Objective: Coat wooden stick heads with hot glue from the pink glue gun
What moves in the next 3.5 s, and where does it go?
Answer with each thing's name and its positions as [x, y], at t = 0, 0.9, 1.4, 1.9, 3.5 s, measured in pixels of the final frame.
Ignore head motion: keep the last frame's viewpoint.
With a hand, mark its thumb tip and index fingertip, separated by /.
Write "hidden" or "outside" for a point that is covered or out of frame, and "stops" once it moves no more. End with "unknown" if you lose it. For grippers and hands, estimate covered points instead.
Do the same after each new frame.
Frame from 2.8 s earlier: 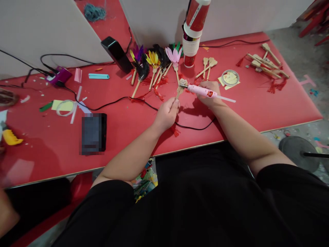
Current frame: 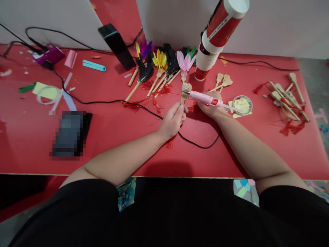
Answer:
right hand: [197, 104]/[205, 104] [200, 99]/[204, 103] [204, 102]/[206, 105] stops

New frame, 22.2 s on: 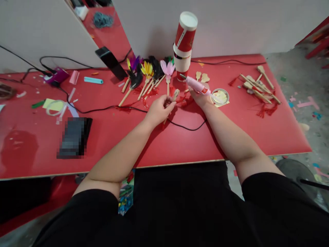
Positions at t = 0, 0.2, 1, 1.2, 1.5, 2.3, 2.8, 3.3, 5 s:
pink hot glue gun: [196, 85] [200, 86] [189, 96] [188, 97] [186, 98] [188, 95] [190, 94] [191, 94] [196, 93]
wooden stick with red tassel: [173, 101] [170, 95] [169, 96] [168, 97] [167, 96] [169, 95] stops
left hand: [175, 104]/[171, 105] [174, 95]/[170, 100] [171, 94]/[172, 104] [170, 94]/[171, 104] [171, 95]/[171, 104] [172, 96]/[172, 104] [172, 96]/[172, 104] [172, 96]/[172, 104] [172, 93]/[174, 104]
right hand: [185, 87]/[189, 90] [188, 88]/[193, 92] [182, 99]/[190, 100] [184, 100]/[190, 100] [187, 101]/[189, 99] [188, 97]/[190, 96] [190, 96]/[191, 94] [189, 96]/[192, 94] [191, 96]/[194, 97]

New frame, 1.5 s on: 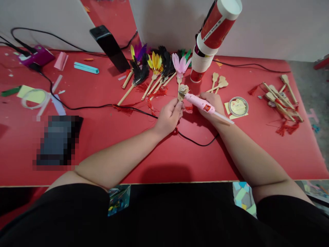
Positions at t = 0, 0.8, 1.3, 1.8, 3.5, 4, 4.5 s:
pink hot glue gun: [199, 103] [201, 100] [204, 99] [205, 99] [210, 99] [211, 99] hidden
left hand: [185, 100]/[182, 110] [185, 101]/[183, 110] [185, 101]/[183, 110] [185, 102]/[183, 111] [187, 98]/[186, 110] [185, 104]/[181, 113] [178, 104]/[176, 111]
right hand: [199, 106]/[203, 105] [201, 102]/[203, 101] [203, 101]/[205, 100] stops

